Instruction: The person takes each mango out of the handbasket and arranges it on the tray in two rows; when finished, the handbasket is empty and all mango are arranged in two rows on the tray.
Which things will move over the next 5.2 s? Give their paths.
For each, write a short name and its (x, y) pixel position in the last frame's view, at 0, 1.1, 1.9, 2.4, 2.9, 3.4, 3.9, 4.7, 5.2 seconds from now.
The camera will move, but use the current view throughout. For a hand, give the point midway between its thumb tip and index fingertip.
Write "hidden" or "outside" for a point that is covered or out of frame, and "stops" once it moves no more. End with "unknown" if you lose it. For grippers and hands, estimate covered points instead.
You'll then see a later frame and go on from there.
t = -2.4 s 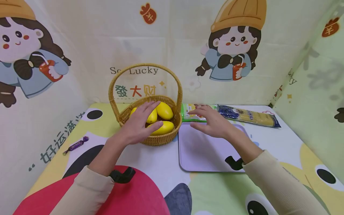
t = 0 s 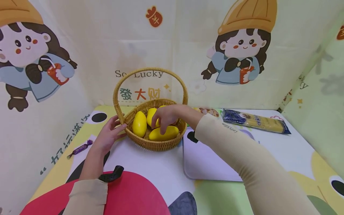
yellow mango: (164, 133) (162, 135) (165, 127) (173, 120) (191, 118) (202, 117) (206, 126) (200, 136) (198, 136)
right hand: (156, 132) (157, 136) (160, 127) (168, 118) (187, 115) (198, 114) (202, 123) (194, 133) (192, 134)

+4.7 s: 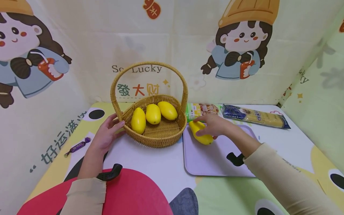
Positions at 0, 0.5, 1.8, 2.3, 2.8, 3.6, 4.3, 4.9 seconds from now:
right hand: (195, 129) (192, 130) (195, 130) (193, 117) (180, 112) (157, 106) (158, 103) (162, 107)

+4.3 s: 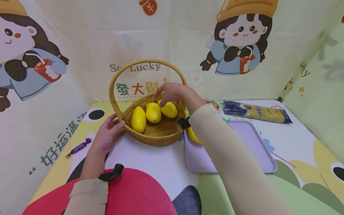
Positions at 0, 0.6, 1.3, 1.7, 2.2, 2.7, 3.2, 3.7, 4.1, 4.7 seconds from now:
yellow mango: (169, 109) (168, 109) (169, 110) (167, 105) (162, 105) (162, 106) (165, 107) (174, 108) (184, 109) (205, 112)
right hand: (157, 102) (162, 105) (162, 108) (162, 102) (158, 104) (158, 106) (160, 108) (169, 109) (181, 111) (203, 114)

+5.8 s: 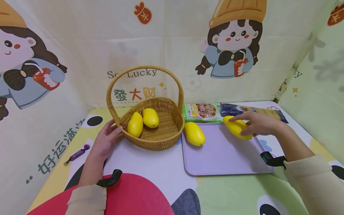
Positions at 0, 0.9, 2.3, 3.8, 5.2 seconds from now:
yellow mango: (150, 118) (150, 118) (150, 118) (150, 118) (158, 118)
right hand: (236, 129) (241, 133) (203, 107) (147, 111) (150, 119)

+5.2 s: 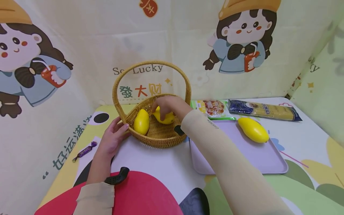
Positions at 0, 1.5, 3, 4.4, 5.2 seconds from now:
yellow mango: (164, 116) (171, 112) (218, 137) (210, 160) (208, 160)
right hand: (156, 117) (164, 113) (211, 141) (203, 166) (204, 165)

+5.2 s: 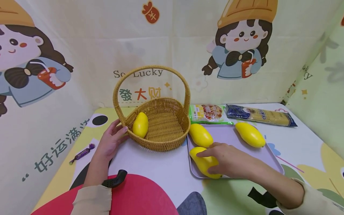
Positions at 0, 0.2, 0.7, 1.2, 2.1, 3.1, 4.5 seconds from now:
yellow mango: (140, 125) (140, 125) (140, 125) (140, 125) (140, 125) (140, 126) (152, 132)
right hand: (202, 168) (202, 168) (189, 138) (172, 119) (148, 107) (136, 119) (141, 133)

